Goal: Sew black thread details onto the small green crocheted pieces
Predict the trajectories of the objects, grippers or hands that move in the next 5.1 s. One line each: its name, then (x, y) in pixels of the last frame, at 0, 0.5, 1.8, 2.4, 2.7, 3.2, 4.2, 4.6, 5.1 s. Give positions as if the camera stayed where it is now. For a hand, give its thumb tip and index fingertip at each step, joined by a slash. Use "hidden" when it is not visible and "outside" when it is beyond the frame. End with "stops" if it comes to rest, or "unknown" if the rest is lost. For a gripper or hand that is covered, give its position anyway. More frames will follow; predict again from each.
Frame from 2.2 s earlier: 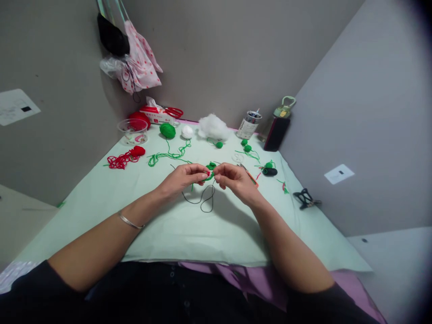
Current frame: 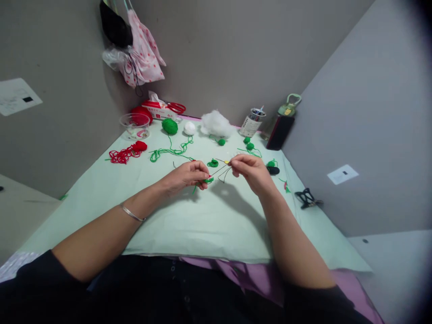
small red and green crocheted watermelon slice: (208, 180) (208, 181) (210, 182) (210, 183) (210, 183) (207, 174) (206, 172) stops
needle with black thread: (227, 164) (258, 152) (230, 163) (230, 163) (230, 163) (230, 167) (215, 173) stops
right hand: (232, 163)/(230, 165) (262, 143)/(262, 148) (232, 162)/(231, 164) (233, 161)/(233, 164) (232, 161)/(233, 164) (234, 161)/(228, 152) (220, 171)/(216, 176) (221, 171)/(217, 176) (216, 174)/(214, 175)

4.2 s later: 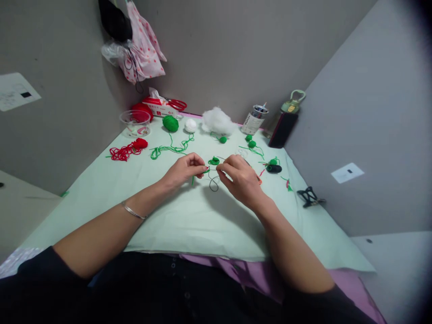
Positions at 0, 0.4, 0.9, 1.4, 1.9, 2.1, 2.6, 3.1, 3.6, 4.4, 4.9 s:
small red and green crocheted watermelon slice: (206, 169) (207, 170) (208, 167) (210, 166) (213, 169) (214, 172) (211, 168) (212, 169) (213, 169) stops
needle with black thread: (215, 171) (215, 170) (214, 170) (212, 170) (217, 170) (217, 172) (288, 157) (225, 162) (252, 160) (224, 168) (221, 173)
left hand: (210, 168)/(203, 166) (212, 169)/(206, 167) (207, 170)/(205, 169) (205, 169)/(207, 168) (212, 171)/(213, 169) (215, 176)/(216, 173) (212, 169)/(211, 169) (213, 168)/(212, 168) (214, 170)/(212, 170) (214, 169)/(213, 170) (215, 178)/(217, 170)
right hand: (220, 169)/(217, 174) (221, 169)/(218, 174) (217, 172)/(215, 173) (211, 174)/(213, 174) (220, 165)/(219, 168) (218, 169)/(219, 171) (294, 142)/(300, 146) (227, 163)/(226, 165) (252, 159)/(250, 160) (223, 166)/(223, 170) (218, 170)/(220, 177)

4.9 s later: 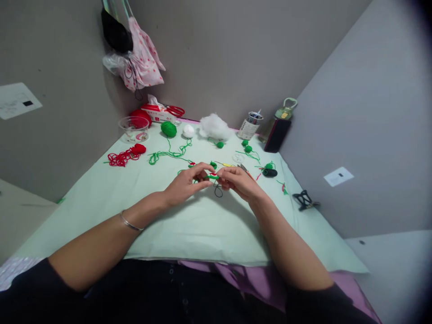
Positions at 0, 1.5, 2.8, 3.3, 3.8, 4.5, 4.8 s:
small red and green crocheted watermelon slice: (212, 176) (205, 169) (205, 169) (209, 173) (206, 170) (201, 172) (202, 171)
needle with black thread: (218, 178) (214, 171) (217, 173) (215, 174) (210, 175) (262, 160) (312, 156)
left hand: (213, 183)/(215, 175) (208, 168)/(205, 170) (207, 169)/(207, 171) (209, 173)/(211, 173) (210, 172)/(207, 173) (206, 174)/(201, 174) (205, 173)/(201, 174)
right hand: (215, 175)/(218, 181) (220, 171)/(216, 174) (220, 173)/(219, 175) (217, 174)/(217, 175) (213, 177)/(211, 174) (276, 146)/(271, 154) (315, 143)/(316, 148)

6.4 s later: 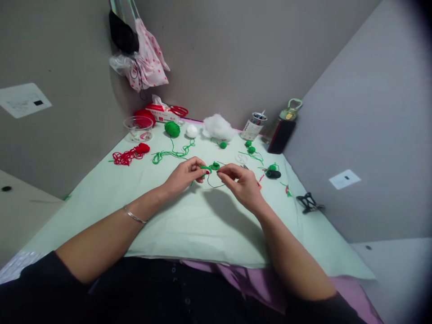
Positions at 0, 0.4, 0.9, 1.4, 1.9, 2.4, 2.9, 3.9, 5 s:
small red and green crocheted watermelon slice: (206, 169) (206, 170) (206, 169) (206, 171) (208, 170) (210, 173) (210, 170) (216, 180) (215, 177)
needle with black thread: (217, 172) (215, 176) (215, 175) (215, 177) (215, 175) (213, 177) (212, 175) hidden (278, 153)
left hand: (210, 170)/(206, 170) (210, 171)/(206, 170) (211, 171)/(205, 171) (211, 174)/(206, 173) (209, 173)/(207, 173) (211, 176)/(210, 174) (211, 171)/(207, 168) (217, 178)/(215, 178) (214, 176)/(213, 174)
right hand: (220, 174)/(219, 175) (219, 179)/(217, 182) stops

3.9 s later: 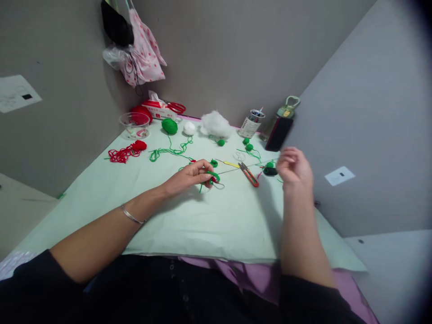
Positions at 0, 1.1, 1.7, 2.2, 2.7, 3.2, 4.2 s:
small red and green crocheted watermelon slice: (214, 177) (213, 174) (209, 171) (212, 169) (210, 166) (210, 167) (213, 174)
needle with black thread: hidden (276, 150) (237, 160) (218, 171) (221, 167) (218, 169) (217, 176)
left hand: (214, 176)/(213, 175) (212, 173)/(211, 171) (210, 167)/(207, 170) (214, 174)/(211, 172) (209, 169)/(206, 171) (209, 170)/(206, 172) (209, 174)/(212, 176)

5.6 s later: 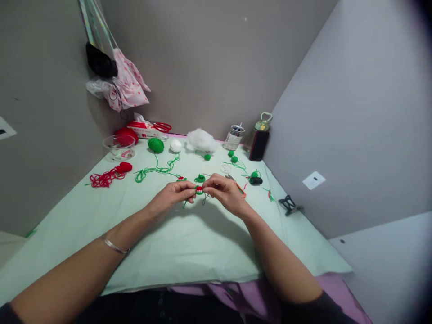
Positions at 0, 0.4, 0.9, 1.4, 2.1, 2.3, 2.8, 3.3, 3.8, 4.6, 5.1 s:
small red and green crocheted watermelon slice: (199, 190) (197, 187) (197, 189) (175, 170) (193, 181) (188, 177) (198, 183) (197, 183) (195, 185) (189, 182) (189, 183)
needle with black thread: (203, 192) (201, 189) (200, 191) (199, 190) (196, 188) (202, 212) (200, 193) (200, 193) (196, 194) (205, 193) (204, 193)
left hand: (197, 191)/(197, 194) (197, 189)/(193, 192) (197, 190)/(192, 192) (176, 170)/(173, 173) (193, 185)/(189, 188) (189, 181)/(185, 184) (197, 188)/(197, 186) (197, 188)/(196, 188) (197, 187)/(192, 188) (192, 183)/(187, 182) (192, 183)/(188, 183)

